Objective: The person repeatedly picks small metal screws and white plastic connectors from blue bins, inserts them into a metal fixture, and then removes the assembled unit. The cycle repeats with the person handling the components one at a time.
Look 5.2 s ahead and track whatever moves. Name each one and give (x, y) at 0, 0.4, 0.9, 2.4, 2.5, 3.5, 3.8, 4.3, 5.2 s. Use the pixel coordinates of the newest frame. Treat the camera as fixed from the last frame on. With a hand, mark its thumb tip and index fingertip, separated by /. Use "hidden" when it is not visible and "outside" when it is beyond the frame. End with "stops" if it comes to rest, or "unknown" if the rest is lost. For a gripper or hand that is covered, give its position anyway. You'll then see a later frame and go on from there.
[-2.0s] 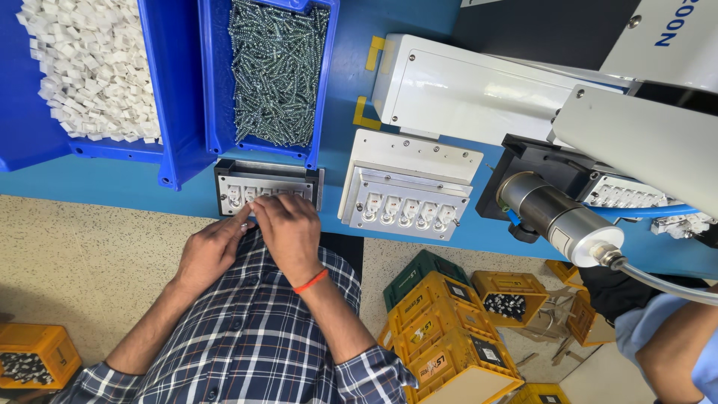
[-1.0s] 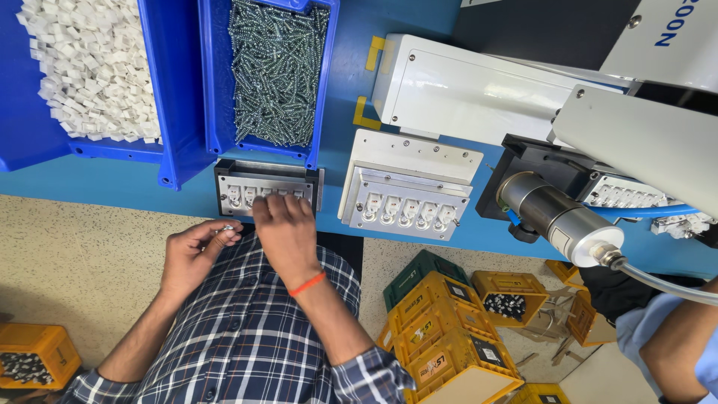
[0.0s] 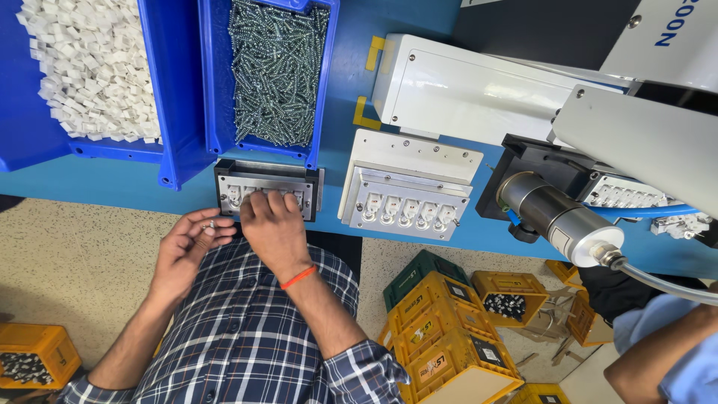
handful of small white plastic pieces: hidden hidden hidden hidden hidden (134, 202) (194, 251) (211, 224) (216, 229)
left hand: (211, 230)/(219, 212) (217, 232)/(227, 218) (212, 230)/(221, 221) (144, 157)/(90, 113) (156, 95)/(125, 58) (129, 193)/(140, 199) (196, 252)/(218, 233) (222, 222)/(237, 217) (210, 213)/(232, 226)
right hand: (252, 213)/(250, 201) (251, 214)/(248, 205) (254, 204)/(253, 196) (250, 234)/(246, 221) (264, 240)/(267, 229) (218, 273)/(229, 246) (208, 276)/(207, 255) (270, 237)/(268, 227) (298, 201)/(299, 195)

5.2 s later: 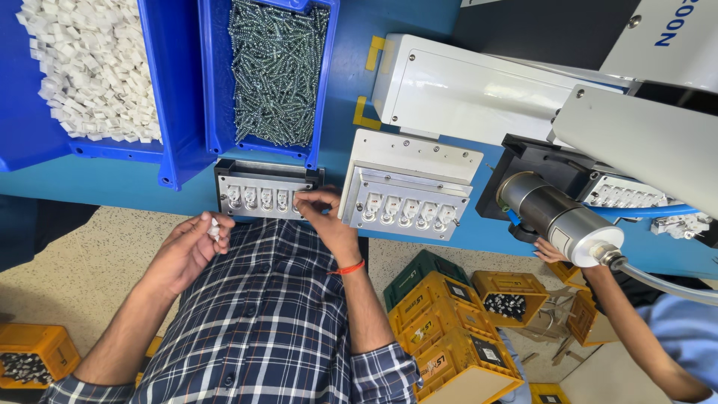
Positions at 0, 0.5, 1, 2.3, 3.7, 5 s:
handful of small white plastic pieces: (214, 230) (235, 231) hidden (224, 225) (210, 229) (202, 221)
left hand: (208, 214)/(231, 227) (230, 216)/(254, 235) (251, 232)/(262, 241) (227, 232)/(232, 218) (202, 219)/(224, 221) (201, 225)/(206, 209)
right hand: (297, 202)/(298, 195) (288, 213)/(293, 199) (260, 237)/(254, 222) (282, 197)/(277, 192) (264, 196)/(259, 194) (252, 191)/(247, 190)

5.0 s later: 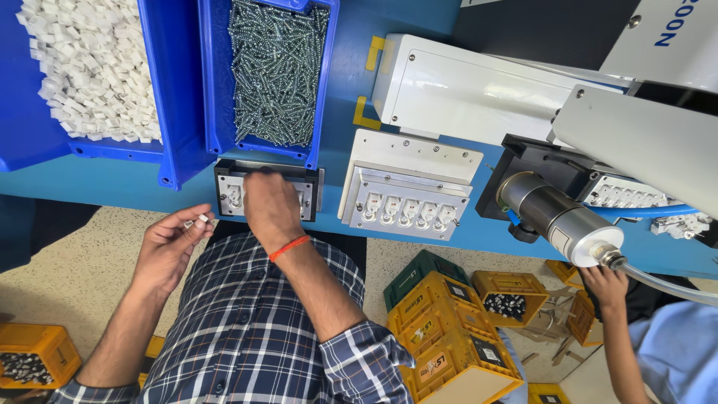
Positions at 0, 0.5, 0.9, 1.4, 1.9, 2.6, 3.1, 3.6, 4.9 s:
metal five-slot fixture plate: (265, 198) (265, 198) (265, 198) (265, 198) (265, 198) (265, 198) (265, 198) (263, 216) hidden
metal five-slot fixture plate: (406, 210) (406, 210) (406, 210) (406, 210) (406, 210) (406, 210) (406, 210) (406, 210) (339, 252)
handful of small white plastic pieces: (202, 221) (180, 219) hidden hidden hidden hidden hidden hidden hidden
bunch of white connector units: (236, 196) (236, 196) (236, 196) (236, 196) (263, 201) (199, 224) (59, 195) hidden hidden
left hand: (201, 225)/(206, 209) (178, 222)/(185, 197) (105, 203)/(59, 148) (226, 212)/(224, 192) (240, 224)/(233, 199) (177, 218)/(199, 212) (41, 192)/(62, 184) unknown
right hand: (252, 191)/(247, 190) (227, 211)/(221, 205) (234, 197)/(228, 194) (246, 196)/(244, 189) (279, 214)/(285, 194) (281, 215)/(277, 204) (171, 231)/(155, 212) (261, 216)/(254, 191) (623, 192)/(631, 181)

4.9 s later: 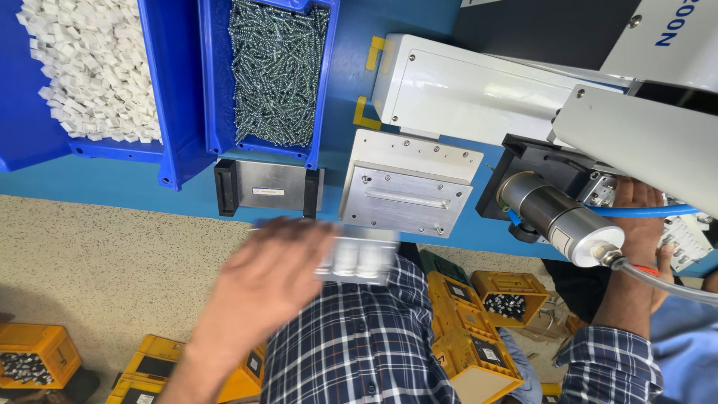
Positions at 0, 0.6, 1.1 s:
metal five-slot fixture plate: (334, 254) (266, 204) (263, 202)
metal five-slot fixture plate: (620, 194) (521, 272) (399, 220)
left hand: (310, 260)/(322, 227) (261, 226)/(267, 182) (284, 231)/(280, 189)
right hand: (619, 191)/(627, 180) (512, 272)/(537, 240) (393, 242)/(388, 178)

